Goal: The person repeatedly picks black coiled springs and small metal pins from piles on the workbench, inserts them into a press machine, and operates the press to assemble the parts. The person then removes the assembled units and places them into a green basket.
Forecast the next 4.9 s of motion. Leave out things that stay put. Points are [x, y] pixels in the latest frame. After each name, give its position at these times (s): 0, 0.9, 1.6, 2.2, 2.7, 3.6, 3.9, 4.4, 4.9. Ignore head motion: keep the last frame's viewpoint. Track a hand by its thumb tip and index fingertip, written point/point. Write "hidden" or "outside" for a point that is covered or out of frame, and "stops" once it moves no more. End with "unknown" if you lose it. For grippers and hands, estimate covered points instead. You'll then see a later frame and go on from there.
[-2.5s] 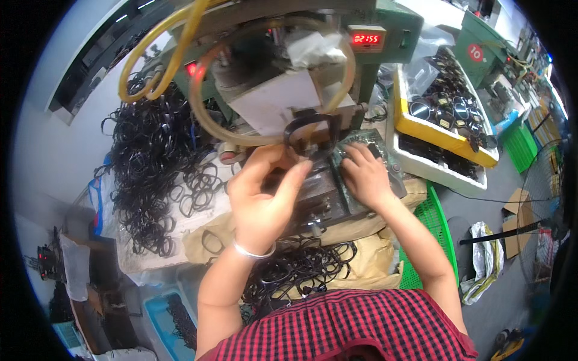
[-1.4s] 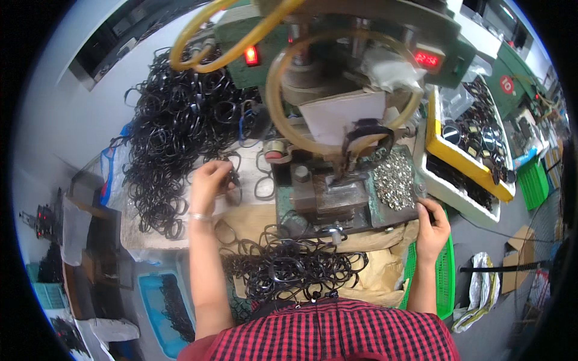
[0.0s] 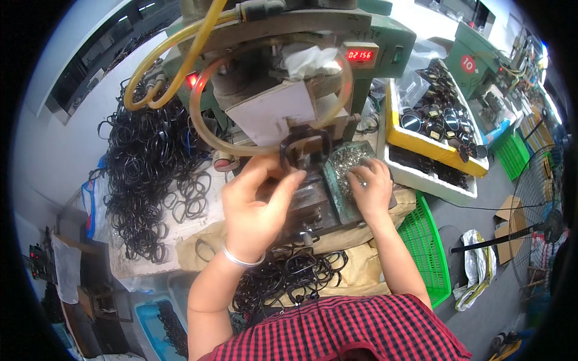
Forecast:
black eyeglass frame: [304, 149] [326, 145] [299, 156] hidden hidden hidden hidden hidden hidden
black eyeglass frame: hidden hidden [199, 178] [274, 182] [307, 146] [310, 153] [310, 153] [281, 216] hidden
black eyeglass frame: hidden hidden hidden hidden hidden [180, 195] [170, 189] [203, 196] [299, 153]
left hand: [295, 180]/[283, 167] [237, 179]/[232, 180] [205, 187]/[202, 186] [266, 209]/[258, 201] [298, 175]/[290, 170] [178, 212]/[184, 205] [173, 190]/[173, 188] [169, 199]/[161, 190] [292, 180]/[282, 171]
right hand: [353, 176]/[356, 172] [364, 179]/[364, 172] [315, 176]/[316, 159] [334, 179]/[337, 161] [339, 184]/[341, 175] [375, 180]/[376, 176] [358, 189]/[354, 180] [304, 179]/[312, 149] [356, 181]/[358, 170]

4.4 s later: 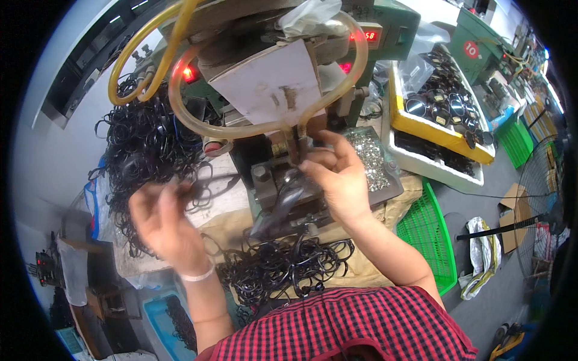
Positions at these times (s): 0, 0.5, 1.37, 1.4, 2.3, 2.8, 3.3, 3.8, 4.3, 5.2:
black eyeglass frame: [203, 189] [302, 139] [236, 138] [236, 138] [265, 152] [259, 177] hidden hidden hidden hidden
black eyeglass frame: hidden hidden [191, 183] [191, 183] [193, 194] [185, 170] [238, 160] [253, 169] [305, 141] [257, 140]
left hand: [168, 195]/[159, 186] [295, 168]/[283, 159] [192, 174]/[189, 168] [192, 175]/[188, 170] [184, 189]/[180, 177] [193, 169]/[187, 160] [258, 175]/[254, 175] [264, 183]/[257, 177] [298, 174]/[291, 165] [185, 201]/[190, 186]
right hand: [307, 166]/[315, 135] [361, 167]/[363, 156] [368, 149]/[368, 143] [362, 150]/[362, 145] [306, 166]/[311, 142] [302, 192]/[307, 153] [361, 179]/[367, 173] [354, 173]/[359, 170] [368, 159]/[370, 156] [360, 170]/[361, 163]

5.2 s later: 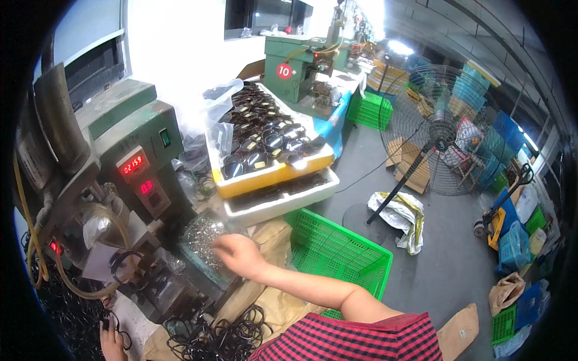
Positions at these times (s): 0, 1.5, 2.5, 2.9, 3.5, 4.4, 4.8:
black eyeglass frame: [117, 332] [81, 302] [150, 256] [150, 256] [150, 256] hidden hidden
black eyeglass frame: hidden hidden [99, 326] [115, 320] [114, 315] [116, 321] [134, 268]
left hand: [120, 339]/[114, 325] [97, 313]/[86, 306] [162, 321]/[150, 316] [110, 315]/[109, 310] [110, 312]/[109, 311] [129, 333]/[118, 329] [151, 279]/[143, 279]
right hand: [216, 250]/[214, 244] [167, 280]/[161, 255] [206, 243]/[206, 239] [211, 244]/[209, 237] [209, 260]/[203, 254] [216, 228]/[210, 219] [214, 237]/[217, 232]

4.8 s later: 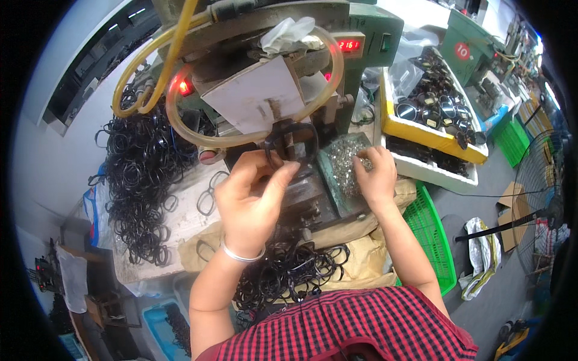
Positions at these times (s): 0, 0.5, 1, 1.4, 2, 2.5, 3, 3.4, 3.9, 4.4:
black eyeglass frame: [291, 146] [293, 147] [293, 147] [293, 147] [281, 172] hidden hidden hidden hidden hidden
black eyeglass frame: [212, 192] [212, 192] [213, 188] [188, 186] [186, 186] [193, 140] [291, 146] [327, 130] [329, 137] [329, 137]
left hand: [291, 168]/[280, 164] [253, 195]/[244, 181] [207, 173]/[200, 175] [187, 184]/[177, 182] [183, 186]/[176, 184] [190, 172]/[181, 160] [288, 171]/[279, 168] [300, 172]/[290, 158] [137, 241]/[133, 239] [144, 258]/[144, 252]
right hand: [356, 162]/[362, 158] [348, 153]/[347, 147] [353, 150]/[354, 146] [382, 180]/[380, 174] [303, 169]/[312, 131] [325, 187]/[308, 149] [356, 166]/[358, 159] [352, 159]/[347, 150] [358, 161]/[354, 153] [378, 169]/[377, 162]

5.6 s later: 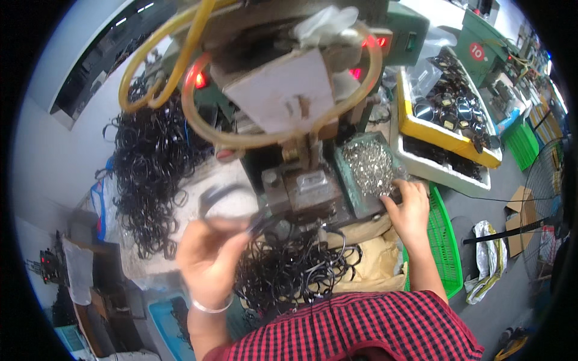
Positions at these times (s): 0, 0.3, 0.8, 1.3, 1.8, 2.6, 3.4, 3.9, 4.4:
black eyeglass frame: [233, 209] [309, 141] [341, 140] [346, 138] [346, 138] hidden hidden hidden hidden
black eyeglass frame: hidden hidden hidden hidden [179, 209] [225, 189] [349, 137] stops
left hand: [245, 233]/[232, 225] [301, 173]/[294, 166] [303, 203]/[290, 182] [145, 222]/[135, 223] [170, 205]/[164, 202] [227, 212]/[214, 201] [312, 195]/[299, 175] [126, 226]/[125, 224] [146, 214]/[147, 209]
right hand: [385, 194]/[394, 181] [372, 164]/[377, 162] [367, 159]/[362, 149] [360, 156]/[360, 147] [400, 186]/[398, 178] [320, 186]/[324, 153] [377, 157]/[377, 150] [369, 157]/[369, 152] [397, 178]/[396, 172]

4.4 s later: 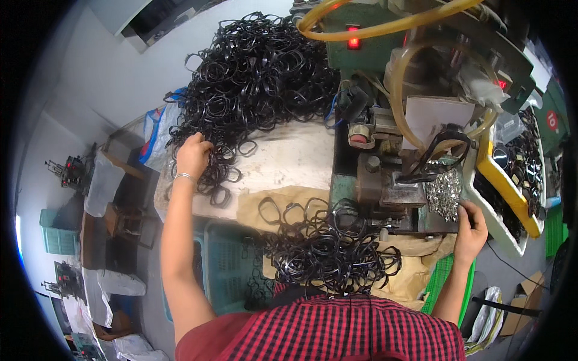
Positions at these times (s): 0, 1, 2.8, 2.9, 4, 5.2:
black eyeglass frame: [213, 153] [277, 139] [440, 152] [440, 152] [420, 151] hidden
black eyeglass frame: hidden hidden [315, 162] [315, 162] [304, 147] [347, 100]
left hand: [207, 152]/[210, 147] [273, 133]/[271, 127] [330, 167]/[331, 156] [306, 161]/[307, 153] [303, 132]/[300, 133] [347, 132]/[330, 109]
right hand: [462, 209]/[462, 203] [432, 188]/[445, 163] [454, 190]/[456, 187] [456, 193]/[458, 191] [420, 172]/[427, 156] [427, 173]/[426, 165]

